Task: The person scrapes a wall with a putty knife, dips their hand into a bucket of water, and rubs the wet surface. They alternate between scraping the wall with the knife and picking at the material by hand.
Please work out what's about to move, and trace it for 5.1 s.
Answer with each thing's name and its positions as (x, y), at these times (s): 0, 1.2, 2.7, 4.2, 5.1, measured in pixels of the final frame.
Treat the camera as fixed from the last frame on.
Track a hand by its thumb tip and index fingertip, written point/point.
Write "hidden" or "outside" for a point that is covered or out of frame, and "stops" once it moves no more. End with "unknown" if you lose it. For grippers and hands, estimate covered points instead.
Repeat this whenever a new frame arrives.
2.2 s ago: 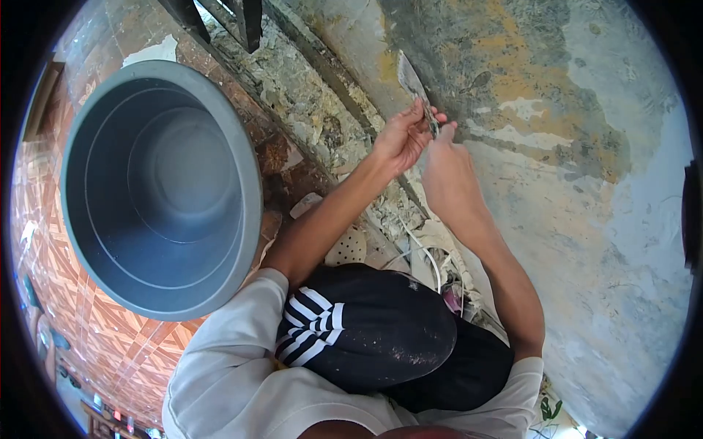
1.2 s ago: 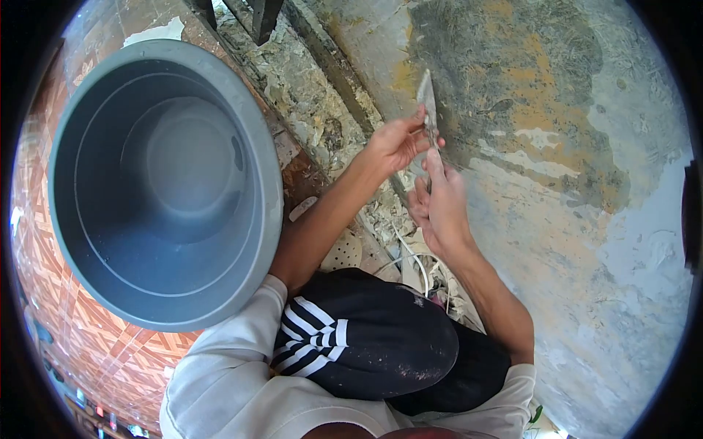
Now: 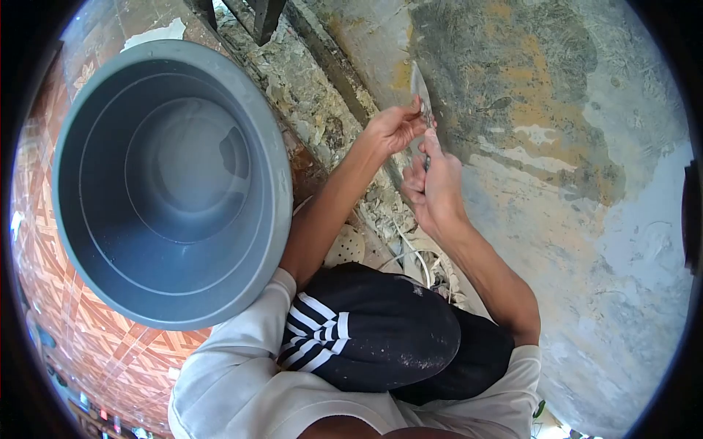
putty knife with dark handle: (426, 116) (417, 112) (420, 112) (422, 111) (443, 162)
left hand: (416, 99)/(422, 102) (409, 101)/(414, 101) (409, 100)/(416, 103) (407, 100)/(418, 107) (226, 165)/(223, 178)
right hand: (428, 130)/(421, 148) (422, 125)/(417, 143) (427, 118)/(423, 134) (434, 125)/(433, 143) (446, 161)/(441, 180)

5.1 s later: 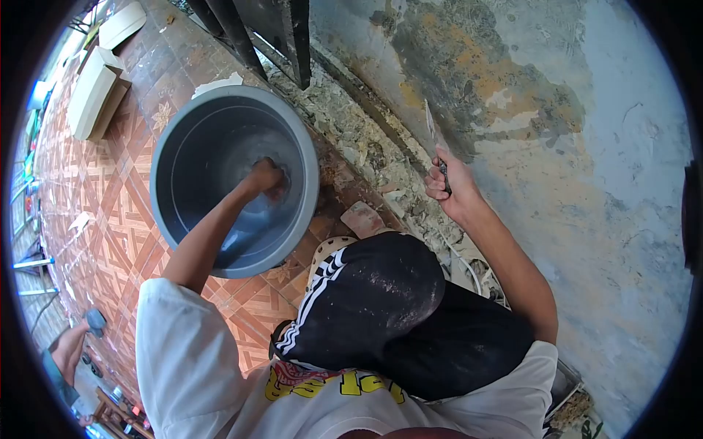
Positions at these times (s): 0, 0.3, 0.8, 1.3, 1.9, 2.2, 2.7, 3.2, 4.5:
putty knife with dark handle: (436, 146) (436, 146) (442, 150) (430, 132) (428, 121) (423, 117) stops
left hand: (284, 174)/(281, 184) (306, 123)/(288, 143) (400, 90)/(406, 90) (395, 124)/(396, 122) (423, 113)/(433, 121) (423, 120)/(425, 130) (421, 121)/(427, 129) (423, 121)/(429, 132) (423, 109)/(426, 129)
right hand: (438, 145)/(438, 161) (440, 147)/(441, 164) (445, 151)/(444, 167) (435, 132)/(435, 148) (431, 122)/(431, 133) (423, 122)/(421, 133) (420, 127)/(415, 136) (419, 123)/(415, 132) (427, 117)/(423, 125)

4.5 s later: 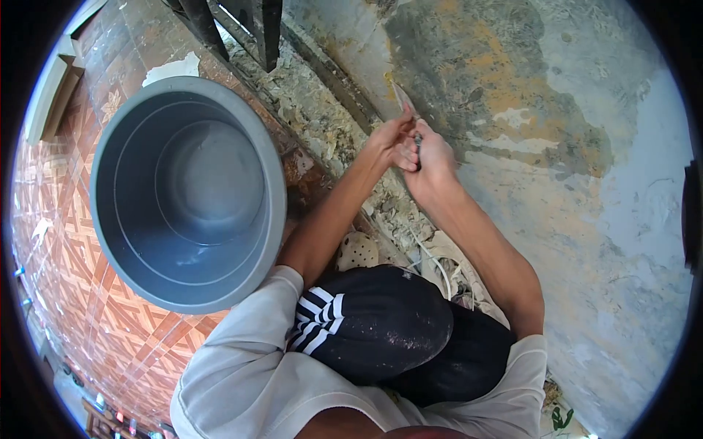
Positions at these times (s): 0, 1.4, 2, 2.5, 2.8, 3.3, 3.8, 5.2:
putty knife with dark handle: (412, 116) (403, 144) (422, 132) (406, 125) (402, 123) (410, 114) (396, 107) (401, 109)
left hand: (411, 106)/(413, 131) (394, 125)/(401, 134) (373, 182)/(377, 187) (357, 187)/(361, 189) stops
right hand: (419, 121)/(415, 131) (373, 201)/(390, 192) (413, 111)/(410, 125) (379, 103)/(390, 126) (376, 103)/(380, 124) (368, 105)/(381, 136) (351, 87)/(366, 115) (363, 84)/(371, 111)

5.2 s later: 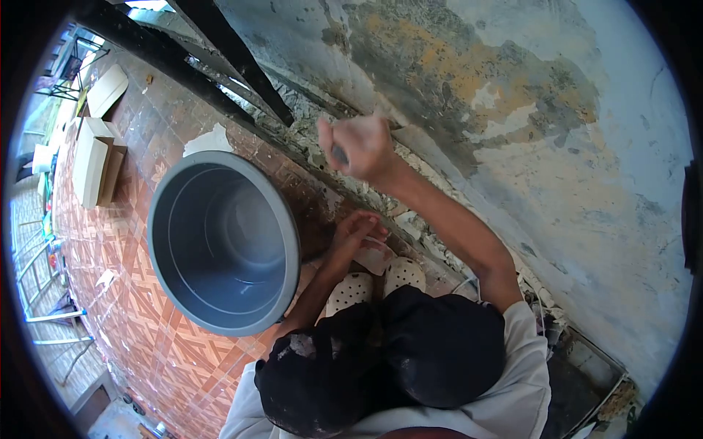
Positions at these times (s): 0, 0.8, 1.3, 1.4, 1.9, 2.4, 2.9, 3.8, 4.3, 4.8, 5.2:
putty knife with dark handle: (365, 134) (361, 138) (363, 139) (367, 141) (379, 150) (372, 131) (413, 127) (448, 159) (445, 175) (446, 174) (433, 158)
left hand: (373, 216)/(380, 217) (391, 241)/(398, 238) (398, 248)/(403, 243) (396, 252)/(402, 245) (400, 255)/(405, 249) (391, 246)/(395, 240) (392, 246)/(397, 242) (209, 233)/(225, 250) (260, 217)/(255, 230) (351, 85)/(370, 76) (325, 137)/(333, 132)
right hand: (324, 124)/(339, 144) (312, 134)/(329, 150) (313, 131)/(334, 145) (323, 120)/(343, 137) (329, 156)/(345, 166) (330, 117)/(349, 138) (467, 87)/(453, 126) (523, 119)/(505, 164) (512, 131)/(495, 175) (513, 128)/(496, 173) (468, 135)/(449, 165)

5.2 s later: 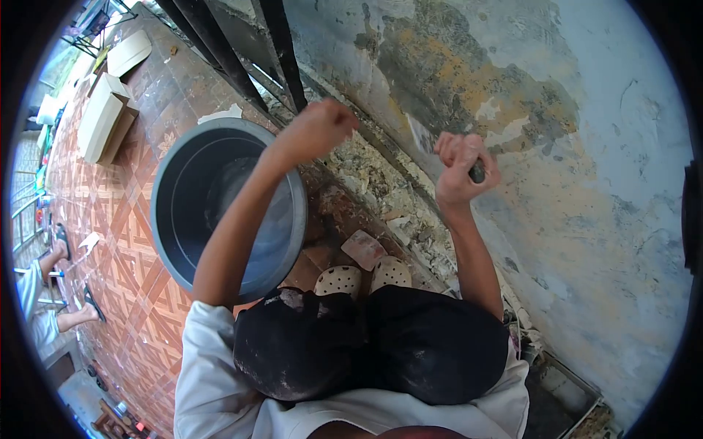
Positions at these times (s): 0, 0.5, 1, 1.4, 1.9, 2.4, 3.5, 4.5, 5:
putty knife with dark handle: (442, 149) (403, 101) (375, 121) (357, 136) (366, 136) (364, 131) (407, 118) (382, 127) (375, 130)
left hand: (347, 124)/(354, 123) (363, 211)/(355, 210) (354, 223)/(353, 222) (355, 223)/(354, 219) (351, 221)/(353, 217) (357, 220)/(354, 216) (361, 222)/(355, 216) (352, 223)/(354, 221) (353, 221)/(353, 219)
right hand: (472, 132)/(453, 158) (410, 70)/(403, 93) (372, 106)/(371, 120) (342, 121)/(347, 132) (348, 116)/(356, 135) (345, 111)/(356, 128) (391, 96)/(397, 117) (381, 107)/(385, 124) (370, 111)/(369, 125)

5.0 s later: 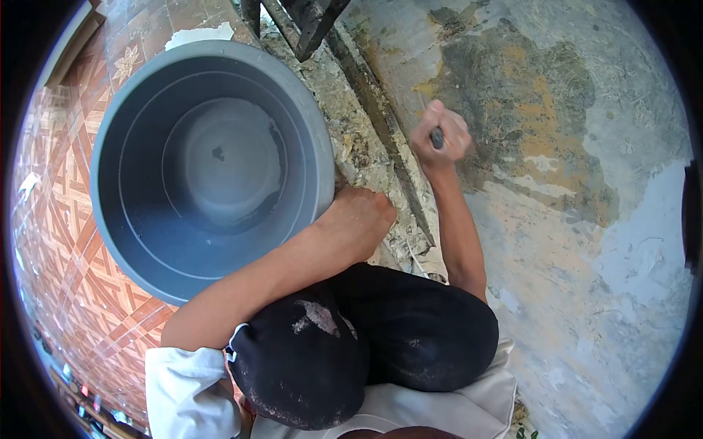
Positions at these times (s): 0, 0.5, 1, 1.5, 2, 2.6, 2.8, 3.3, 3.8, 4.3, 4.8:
putty knife with dark handle: (436, 132) (432, 127) (426, 129) (427, 126) (442, 148) (437, 201) (437, 202) (466, 177) (446, 169) (439, 169) (432, 171)
left hand: (373, 224)/(371, 220) (383, 226)/(372, 214) (382, 222)/(373, 208) (381, 222)/(373, 206) (382, 222)/(371, 210) (430, 178)/(444, 190) (431, 186)/(435, 195) (443, 219)/(418, 198) (375, 237)/(384, 221) (381, 240)/(381, 221) (383, 243)/(379, 225)
right hand: (440, 108)/(430, 122) (424, 96)/(425, 116) (419, 99)/(424, 127) (414, 104)/(420, 131) (410, 177)/(432, 173) (460, 233)/(456, 220) (464, 231)/(475, 213) (458, 204)/(462, 194) (437, 183)/(441, 183) (433, 177)/(433, 181) (426, 174)/(426, 177)

